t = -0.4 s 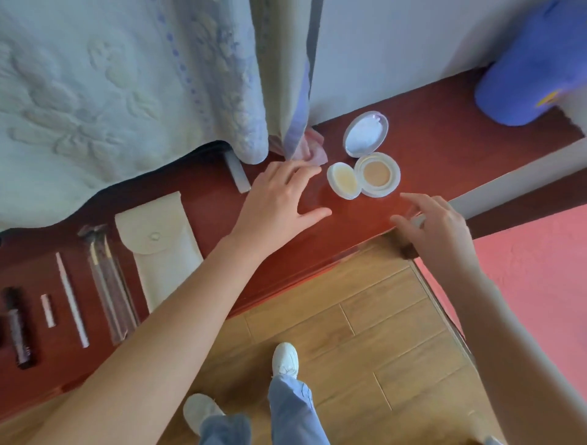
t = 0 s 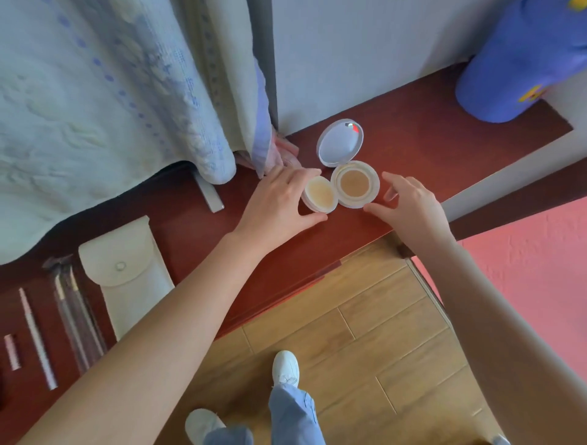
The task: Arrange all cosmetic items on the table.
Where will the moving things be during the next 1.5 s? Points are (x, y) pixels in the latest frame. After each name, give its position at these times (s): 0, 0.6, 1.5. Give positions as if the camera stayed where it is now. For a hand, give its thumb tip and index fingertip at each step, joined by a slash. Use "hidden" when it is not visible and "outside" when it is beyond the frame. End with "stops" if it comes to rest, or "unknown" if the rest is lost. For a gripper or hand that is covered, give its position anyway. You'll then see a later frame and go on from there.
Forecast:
open white cushion foundation compact: (348, 177) (251, 238) (202, 251)
left hand: (324, 218)/(314, 174) (224, 286)/(212, 235) (177, 300)/(156, 251)
right hand: (364, 201)/(382, 169) (279, 269)/(287, 233) (231, 281)/(240, 243)

